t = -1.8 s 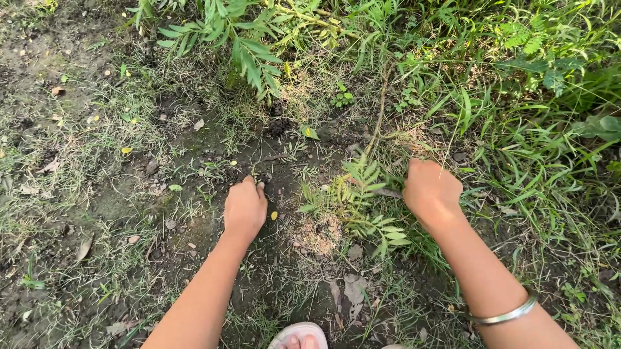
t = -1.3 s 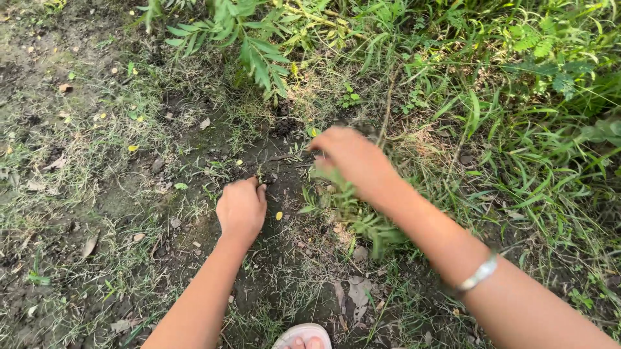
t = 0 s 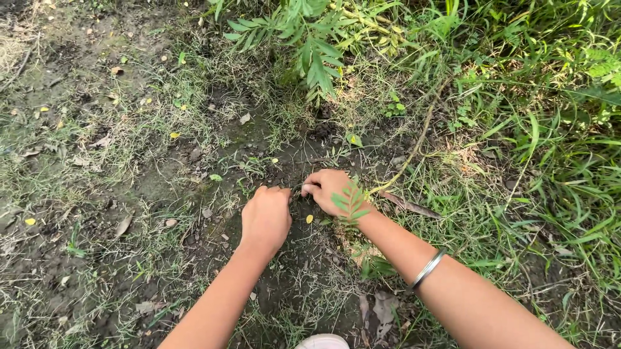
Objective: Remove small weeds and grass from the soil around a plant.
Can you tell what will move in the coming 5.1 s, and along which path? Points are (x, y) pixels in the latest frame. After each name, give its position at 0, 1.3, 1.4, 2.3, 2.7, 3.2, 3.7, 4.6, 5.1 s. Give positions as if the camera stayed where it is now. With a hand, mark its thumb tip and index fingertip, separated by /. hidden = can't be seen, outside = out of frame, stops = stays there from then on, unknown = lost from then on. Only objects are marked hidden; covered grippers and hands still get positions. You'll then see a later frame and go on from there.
long leafy plant stem: (369, 194) (372, 201) (380, 186) (366, 192) (376, 189) (393, 185) (398, 190) (371, 196) (372, 194)
small grass tuft with muddy roots: (295, 190) (294, 178) (290, 180) (291, 190) (297, 185) (386, 148) hidden hidden hidden
left hand: (279, 209)/(284, 204) (284, 189)/(284, 185) (282, 191)/(281, 189) (281, 198)/(284, 194) (286, 189)/(292, 181) (367, 166)/(364, 142) (370, 200)/(392, 176) (283, 195)/(283, 184) (294, 201)/(297, 188)
right hand: (303, 187)/(303, 190) (351, 184)/(325, 156) (327, 187)/(298, 163) (296, 195)/(296, 191) (303, 183)/(307, 187) (401, 157)/(404, 152) (452, 204)/(455, 195) (302, 204)/(293, 181) (309, 194)/(306, 188)

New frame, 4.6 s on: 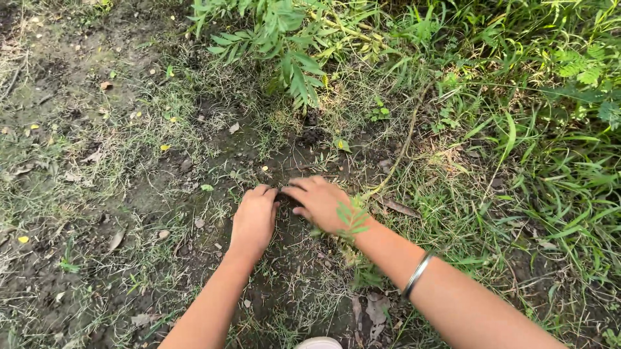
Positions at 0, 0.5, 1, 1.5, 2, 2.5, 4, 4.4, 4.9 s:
long leafy plant stem: (363, 200) (364, 198) (366, 199) (379, 194) (393, 191) (405, 189) (428, 177) (506, 186) (502, 195)
small green weed sprig: hidden (293, 195) (290, 193) (301, 200) (378, 181) hidden hidden hidden hidden
left hand: (275, 203)/(275, 193) (287, 208)/(289, 195) (280, 198)/(283, 196) (282, 197)/(287, 197) (365, 187)/(366, 182) (395, 209)/(412, 195) (426, 230)/(435, 212) (396, 218)/(408, 197) (396, 222)/(407, 204)
right hand: (295, 212)/(285, 189) (301, 201)/(298, 195) (305, 197)/(302, 192) (304, 210)/(305, 204) (386, 176)/(388, 167) (426, 209)/(431, 193) (419, 196)/(433, 168) (509, 199)/(503, 187) (490, 213)/(508, 213)

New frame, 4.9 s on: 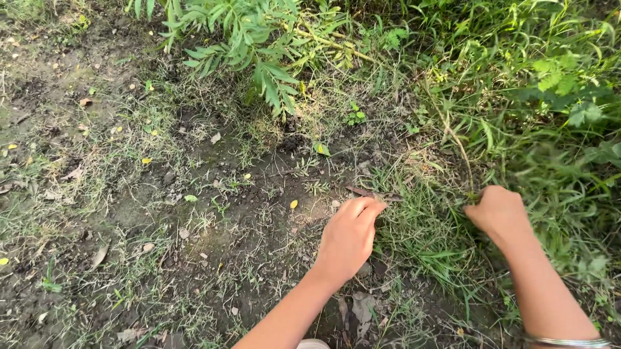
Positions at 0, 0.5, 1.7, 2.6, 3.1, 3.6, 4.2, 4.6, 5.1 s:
long leafy plant stem: (472, 192) (323, 219) stops
left hand: (372, 224)/(382, 206) (385, 214)/(389, 193) (247, 238)/(241, 218) (186, 276)/(186, 267) (201, 301)/(203, 287) (217, 285)/(216, 280) (216, 282)/(212, 277) (240, 277)/(238, 263) (233, 280)/(232, 274)
right hand: (468, 210)/(485, 208) (452, 185)/(460, 179) (254, 238)/(248, 204) (214, 282)/(211, 274) (231, 291)/(222, 285) (228, 285)/(224, 270) (232, 279)/(238, 268) (237, 270)/(244, 265) (222, 250)/(225, 253)

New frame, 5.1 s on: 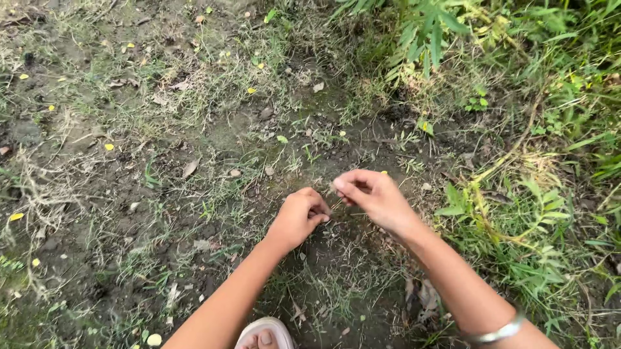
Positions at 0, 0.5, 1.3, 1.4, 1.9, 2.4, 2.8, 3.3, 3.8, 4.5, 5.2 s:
long leafy plant stem: (475, 184) (520, 191) (480, 185) (480, 185) (480, 185) (480, 185) (529, 184) (486, 174) stops
left hand: (326, 219)/(326, 213) (322, 215)/(327, 205) (322, 210)/(318, 207) (322, 209)/(317, 206) (319, 216)/(324, 212) (351, 199)/(347, 196) (390, 214)/(389, 195) (311, 189)/(304, 157) (304, 180)/(303, 169) (303, 168)/(300, 158) (344, 176)/(345, 150)
right hand: (338, 186)/(334, 190) (470, 227)/(489, 219) (327, 220)/(330, 207) (325, 220)/(328, 208) (336, 217)/(334, 213) (359, 204)/(358, 200) (468, 205)/(475, 202) (374, 178)/(379, 155) (309, 189)/(307, 162) (301, 173)/(301, 176) (412, 177)/(418, 187)

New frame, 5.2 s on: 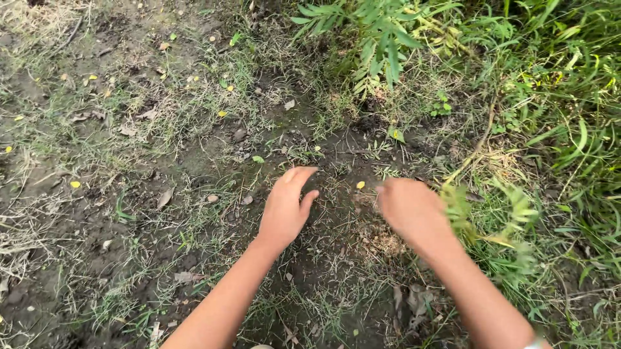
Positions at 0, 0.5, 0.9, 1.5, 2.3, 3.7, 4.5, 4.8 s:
long leafy plant stem: (447, 184) (491, 185) (445, 180) stops
left hand: (316, 193)/(314, 167) (294, 210)/(292, 194) (294, 210)/(299, 203) (289, 204)/(289, 194) (288, 208)/(298, 193) (308, 246)/(311, 230) (306, 236)/(311, 229) (307, 241)/(312, 230)
right hand: (381, 188)/(389, 196) (441, 190)/(453, 203) (345, 220)/(355, 208) (301, 216)/(299, 209) (309, 208)/(312, 217) (328, 255)/(328, 239) (319, 238)/(323, 247) (324, 233)/(327, 243)

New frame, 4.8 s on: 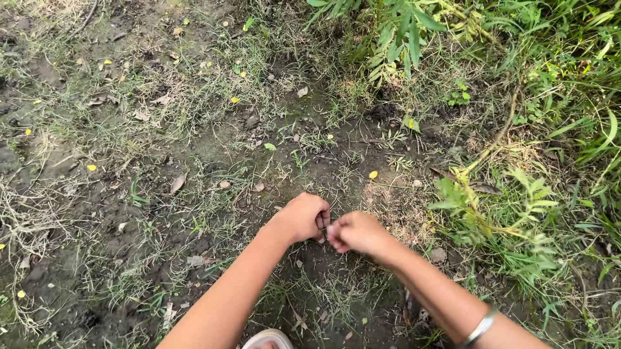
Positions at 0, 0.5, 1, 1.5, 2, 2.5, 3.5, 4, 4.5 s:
long leafy plant stem: (462, 174) (474, 168) (460, 168) (460, 168) (460, 168) (460, 168) (485, 157) (536, 150) (455, 175)
small green grass clump: (312, 142) (312, 142) (312, 142) (312, 142) (326, 137) (323, 144) hidden hidden hidden
left hand: (317, 237)/(322, 226) (318, 230)/(319, 225) (327, 218)/(316, 212) (323, 181)/(320, 139) (320, 146)/(323, 138) (319, 140)/(321, 134) (380, 157)/(371, 132) (323, 174)/(311, 146) (305, 172)/(308, 165)
right hand: (334, 229)/(337, 239) (406, 193)/(411, 195) (383, 182)/(390, 176) (334, 165)/(338, 125) (328, 145)/(325, 130) (319, 155)/(313, 151) (418, 162)/(422, 167) (455, 194)/(465, 169) (361, 190)/(364, 182)

